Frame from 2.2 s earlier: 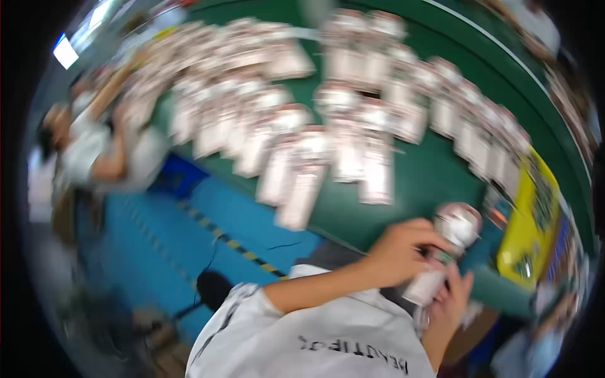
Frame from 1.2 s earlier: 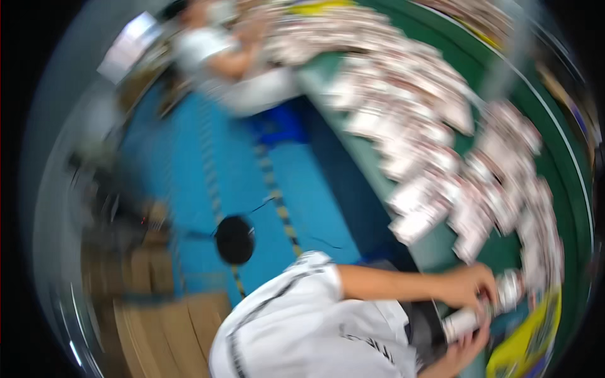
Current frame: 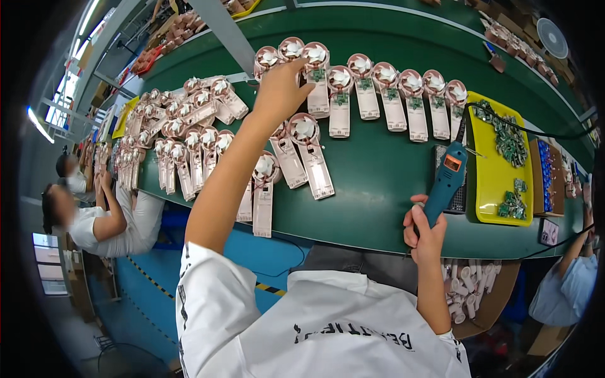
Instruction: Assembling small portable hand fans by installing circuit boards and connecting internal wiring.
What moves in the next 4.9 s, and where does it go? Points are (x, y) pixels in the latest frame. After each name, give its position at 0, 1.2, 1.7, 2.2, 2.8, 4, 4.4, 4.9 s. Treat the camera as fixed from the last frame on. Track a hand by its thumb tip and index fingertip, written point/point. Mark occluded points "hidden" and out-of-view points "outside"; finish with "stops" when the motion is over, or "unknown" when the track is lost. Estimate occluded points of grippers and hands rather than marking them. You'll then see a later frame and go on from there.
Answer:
teal electric screwdriver: (445, 182) (499, 140) (448, 188) (446, 216) (425, 213) (430, 186) (412, 174) (377, 186)
pink hand fan housing: (317, 80) (303, 108) stops
pink hand fan housing: (312, 156) (375, 192) (376, 192) (376, 192) (376, 192) (380, 203) stops
small green circuit board: hidden (484, 163) (423, 226) (415, 253) (392, 246) (403, 222) (398, 204) (378, 206)
left hand: (308, 85)/(304, 63) (392, 211)/(402, 188) (413, 232)/(416, 212) (395, 258)/(397, 234) (382, 251)/(383, 229) (373, 197)/(372, 191) (371, 198)/(371, 191) (369, 195)/(368, 184)
right hand: (413, 207)/(411, 198) (486, 172)/(494, 165) (427, 233)/(431, 218) (414, 264)/(419, 241) (393, 257)/(389, 244) (400, 231)/(404, 214) (395, 216)/(402, 197) (382, 216)/(390, 193)

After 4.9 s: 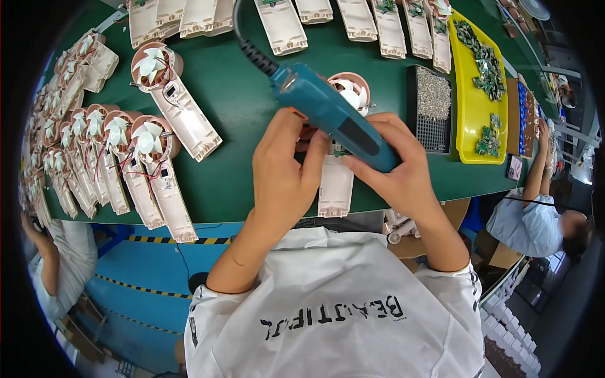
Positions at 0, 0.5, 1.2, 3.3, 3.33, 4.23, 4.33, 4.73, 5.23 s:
teal electric screwdriver: (335, 117) (367, 92) (370, 88) (360, 85) (360, 86) (532, 181) (526, 187) (522, 181) (528, 200)
pink hand fan housing: (338, 146) (339, 145) (343, 141) (340, 133) (340, 133) (384, 142) (386, 143) (386, 143) (392, 144)
small green circuit board: (340, 148) (338, 146) (340, 142) (336, 133) (336, 133) (381, 144) (382, 146) (381, 144) (389, 145)
left hand: (325, 133)/(321, 116) (325, 136)/(319, 127) (329, 132)/(321, 128) (320, 128)/(317, 124) (319, 130)/(317, 124) (370, 157)/(375, 137) (373, 157)/(377, 137) (373, 157)/(376, 136) (376, 159)/(383, 138)
right hand: (349, 162)/(358, 128) (351, 140)/(365, 125) (349, 132)/(362, 121) (343, 126)/(354, 137) (342, 127)/(353, 136) (533, 220)/(511, 159) (530, 220)/(507, 162) (523, 216)/(495, 159) (531, 231)/(508, 173)

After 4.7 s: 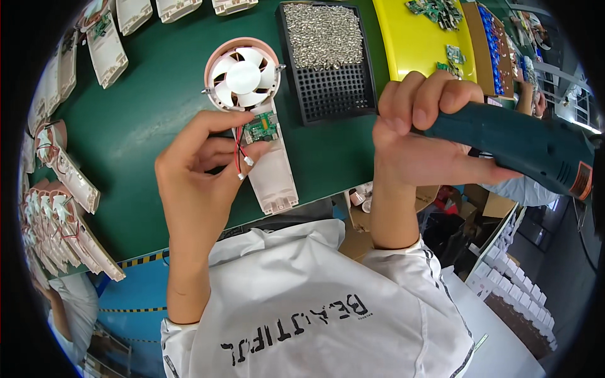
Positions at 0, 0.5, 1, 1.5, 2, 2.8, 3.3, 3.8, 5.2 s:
teal electric screwdriver: (506, 140) (519, 179) (475, 217) (524, 242) (282, 78) (285, 75) (356, 80) (332, 83) (392, 67)
pink hand fan housing: (258, 127) (271, 125) (266, 129) (279, 120) (228, 154) (216, 156) (264, 155) (119, 12) (88, 25)
small green circuit board: (260, 129) (271, 127) (265, 130) (278, 121) (228, 156) (214, 159) (268, 159) (118, 4) hidden
left hand: (255, 148)/(248, 120) (264, 147)/(261, 119) (261, 146)/(261, 119) (268, 141)/(263, 114) (234, 167)/(211, 141) (224, 169)/(206, 143) (259, 169)/(248, 137) (131, 16)/outside (68, 156)/(62, 140)
right hand: (512, 193)/(449, 108) (526, 225)/(473, 136) (478, 256)/(367, 162) (500, 265)/(417, 162) (251, 157)/(251, 131) (245, 157)/(247, 137) (294, 151)/(284, 126) (283, 139)/(277, 123) (349, 130)/(342, 100)

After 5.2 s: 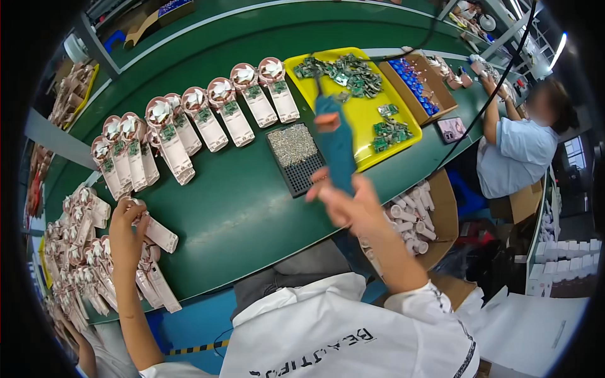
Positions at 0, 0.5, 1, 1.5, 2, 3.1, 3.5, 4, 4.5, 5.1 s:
teal electric screwdriver: (335, 144) (338, 75) (318, 147) (320, 186) (289, 200) (295, 191) (282, 178) (252, 193) (251, 179) (243, 183)
pink hand fan housing: (148, 225) (220, 224) (227, 214) (227, 214) (227, 214) (232, 224) (237, 221) stops
small green circuit board: hidden hidden (289, 203) (302, 228) (284, 253) (286, 236) (279, 213) (258, 214) (247, 220) (243, 222)
left hand: (145, 221)/(142, 209) (221, 226)/(226, 217) (265, 224)/(269, 206) (282, 243)/(283, 229) (275, 267)/(259, 247) (241, 237)/(228, 201) (248, 227)/(248, 206) (234, 215)/(230, 215) (233, 217)/(228, 215) (231, 222)/(227, 221)
right hand: (323, 187)/(319, 174) (344, 104)/(359, 101) (300, 212)/(285, 188) (305, 242)/(307, 213) (294, 258)/(282, 252) (289, 249)/(281, 231) (281, 228)/(280, 208) (265, 223)/(263, 202) (253, 217)/(261, 201) (247, 217)/(261, 213)

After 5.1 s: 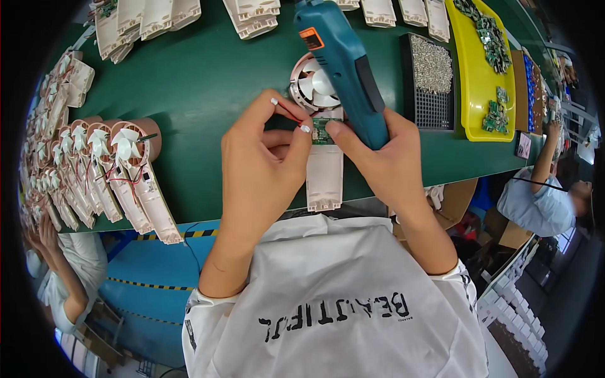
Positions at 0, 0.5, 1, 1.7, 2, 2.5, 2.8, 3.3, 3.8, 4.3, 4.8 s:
teal electric screwdriver: (344, 74) (335, 71) (535, 154) (536, 165) (535, 162) (538, 196) (518, 205) (515, 196) (448, 121) (422, 120) (420, 113)
pink hand fan housing: (323, 132) (321, 133) (328, 126) (354, 121) (353, 122) (387, 132) (384, 129) (382, 130) (381, 150) (372, 164) (368, 153)
small green circuit board: (323, 131) (318, 127) (327, 128) (344, 120) (343, 119) (385, 130) (383, 127) (383, 127) (381, 148) (365, 157) (360, 144)
left hand: (305, 125)/(300, 121) (311, 138)/(313, 111) (315, 141)/(326, 116) (333, 135)/(337, 107) (330, 135)/(337, 108) (371, 143)/(379, 120) (372, 141)/(380, 119) (371, 139)/(379, 116) (370, 166)/(376, 137) (359, 169)/(362, 143) (354, 162)/(355, 135)
right hand: (334, 127)/(349, 126) (330, 123)/(343, 118) (540, 211)/(496, 129) (537, 200)/(515, 136) (536, 197)/(509, 133) (542, 228)/(523, 166) (520, 238)/(486, 166) (515, 234)/(478, 156) (394, 160)/(389, 137) (383, 167)/(367, 147) (379, 162)/(364, 140)

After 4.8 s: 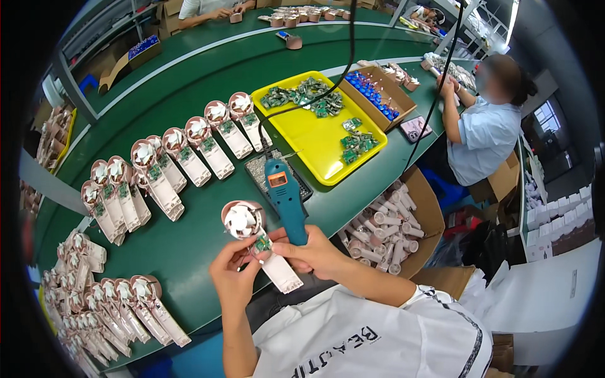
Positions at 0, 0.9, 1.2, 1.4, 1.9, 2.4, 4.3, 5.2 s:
teal electric screwdriver: (285, 200) (287, 200) (301, 193) (298, 186) (302, 184) (345, 111) (268, 223) (282, 215)
pink hand fan housing: (262, 246) (262, 250) (267, 242) (250, 220) (182, 149) (162, 166) (158, 183) (158, 183)
small green circuit board: (262, 244) (263, 248) (267, 241) (249, 220) (182, 144) (160, 163) (153, 177) (153, 177)
small green circuit board: hidden hidden hidden hidden hidden hidden (265, 270) (273, 260)
left hand: (265, 256)/(255, 241) (261, 257)/(251, 242) (266, 255)/(259, 237) (252, 225)/(246, 208) (178, 152)/(172, 141) (158, 172)/(153, 156) (262, 278)/(255, 270) (265, 272)/(258, 266)
right hand: (275, 246)/(269, 240) (274, 248)/(267, 240) (279, 243)/(277, 233) (282, 231)/(281, 222) (286, 220)/(285, 216) (345, 143)/(353, 136) (274, 279)/(265, 265) (273, 275)/(271, 254)

